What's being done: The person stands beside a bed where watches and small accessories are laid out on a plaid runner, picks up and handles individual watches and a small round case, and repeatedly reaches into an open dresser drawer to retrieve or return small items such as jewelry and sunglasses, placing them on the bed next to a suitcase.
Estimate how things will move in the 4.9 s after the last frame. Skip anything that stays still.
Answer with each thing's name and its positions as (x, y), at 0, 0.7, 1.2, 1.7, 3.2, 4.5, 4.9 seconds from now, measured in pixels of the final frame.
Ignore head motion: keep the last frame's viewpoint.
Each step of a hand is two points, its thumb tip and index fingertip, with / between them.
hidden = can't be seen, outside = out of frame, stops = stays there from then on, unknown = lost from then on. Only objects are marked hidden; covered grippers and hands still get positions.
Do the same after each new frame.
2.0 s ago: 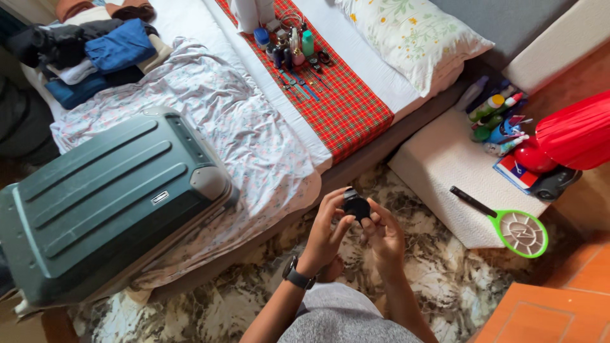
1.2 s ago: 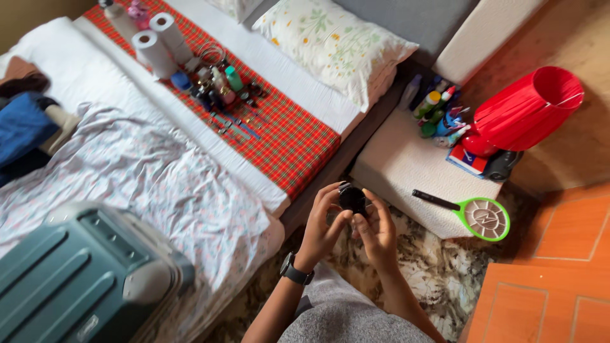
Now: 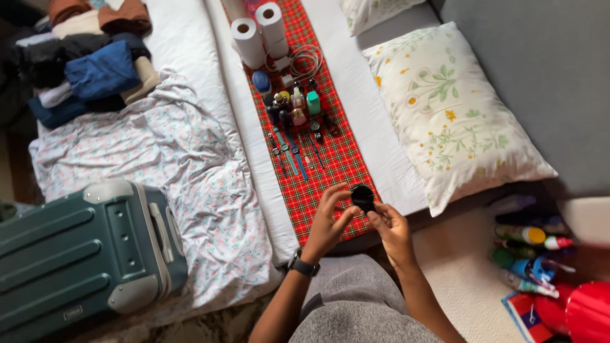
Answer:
black round smartwatch: (362, 197) (370, 127) (344, 120) (331, 115) stops
left hand: (357, 208)/(352, 191) (334, 131)/(341, 114) (324, 142)/(324, 126) (327, 139)/(323, 126) (328, 137)/(320, 122) (325, 137)/(319, 134) (332, 164)/(318, 152)
right hand: (372, 215)/(369, 206) (377, 154)/(375, 157) (352, 141)/(351, 143) (336, 133)/(336, 134) (332, 128)/(335, 129) (332, 127)/(333, 117) (333, 133)/(336, 122)

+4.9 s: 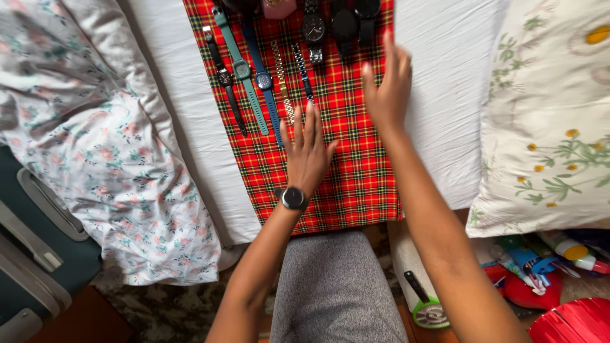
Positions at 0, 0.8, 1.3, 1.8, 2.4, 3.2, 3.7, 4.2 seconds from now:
left hand: (339, 142)/(316, 111) (317, 309)/(319, 294) outside outside outside outside outside outside
right hand: (365, 69)/(387, 37) outside/(411, 340) outside outside outside outside outside outside

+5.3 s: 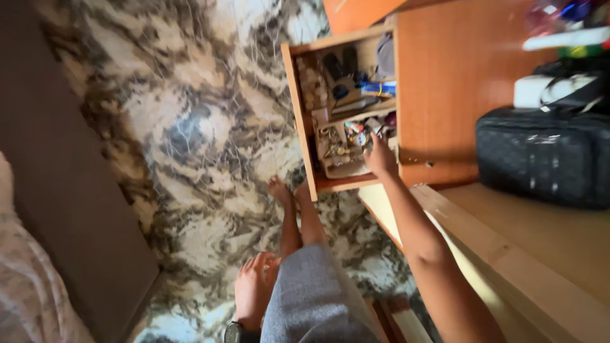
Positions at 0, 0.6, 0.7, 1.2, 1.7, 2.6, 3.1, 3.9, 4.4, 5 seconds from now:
white-strap smartwatch: (374, 129) (381, 192) (369, 218) outside outside hidden hidden hidden outside outside
left hand: (276, 262)/(272, 259) (293, 312)/(285, 302) (294, 335)/(285, 324) outside outside unknown
right hand: (366, 150)/(374, 132) (363, 193)/(383, 184) (356, 214)/(371, 207) outside outside unknown

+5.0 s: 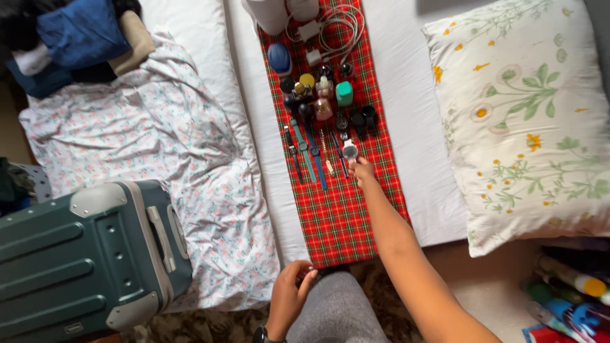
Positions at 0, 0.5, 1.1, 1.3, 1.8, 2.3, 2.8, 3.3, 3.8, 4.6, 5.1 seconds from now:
white-strap smartwatch: (350, 151) (357, 170) stops
left hand: (315, 272)/(310, 269) (318, 276)/(312, 271) outside/(301, 331) outside outside outside outside outside outside outside outside
right hand: (348, 160)/(348, 158) (355, 187)/(358, 185) (369, 294)/(368, 302) (363, 318)/(359, 324) outside outside outside outside outside outside outside

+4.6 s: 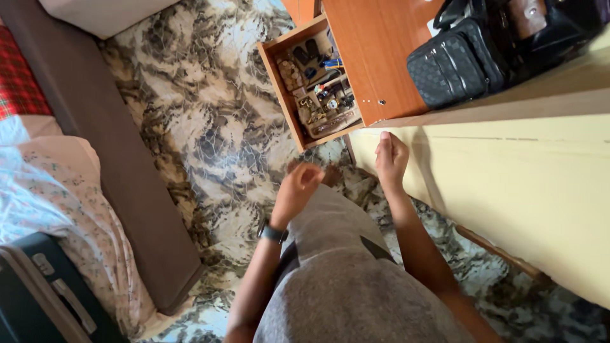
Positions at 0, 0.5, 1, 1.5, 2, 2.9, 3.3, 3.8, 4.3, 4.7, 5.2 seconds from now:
gold metal watch: (333, 104) (333, 104) (333, 104) (333, 94) (335, 104) (397, 222) (350, 257) (221, 338) outside (74, 339) (45, 241)
left hand: (321, 174)/(317, 170) (267, 172)/(267, 170) (275, 148)/(275, 149) (288, 152)/(288, 153) (286, 149)/(279, 146) (388, 234)/(367, 221) (356, 266)/(332, 257) outside/(224, 337) outside (71, 327)/(84, 308) (28, 235)/(46, 223)
right hand: (385, 135)/(380, 154) (345, 122)/(348, 115) (331, 103)/(339, 89) (328, 97)/(337, 86) (334, 103)/(336, 100) (389, 223)/(381, 203) (351, 252)/(338, 227) (226, 335)/(211, 303) outside outside/(21, 327) (81, 239)/(22, 215)

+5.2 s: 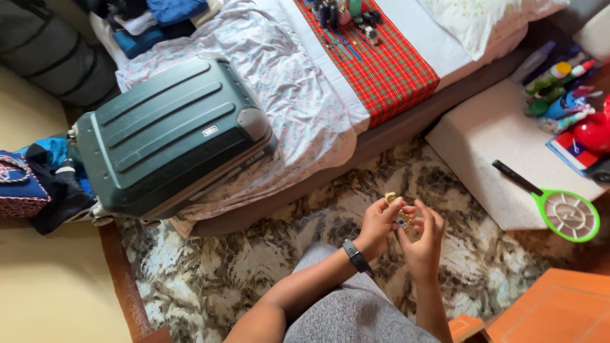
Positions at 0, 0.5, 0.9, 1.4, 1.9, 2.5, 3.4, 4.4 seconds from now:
gold metal watch: (399, 213) (450, 175) (430, 82) outside outside outside outside outside
left hand: (398, 198)/(404, 204) (435, 180)/(437, 182) (417, 129)/(422, 134) (422, 76)/(423, 81) (383, 39)/(381, 44) (387, 18)/(390, 21) (376, 44)/(380, 48) (396, 28)/(401, 32)
right hand: (397, 228)/(417, 201) (431, 208)/(424, 202) (418, 156)/(412, 154) (419, 93)/(411, 99) (433, 54)/(425, 60) (416, 56)/(414, 65) (372, 50)/(372, 56) (424, 87)/(425, 90)

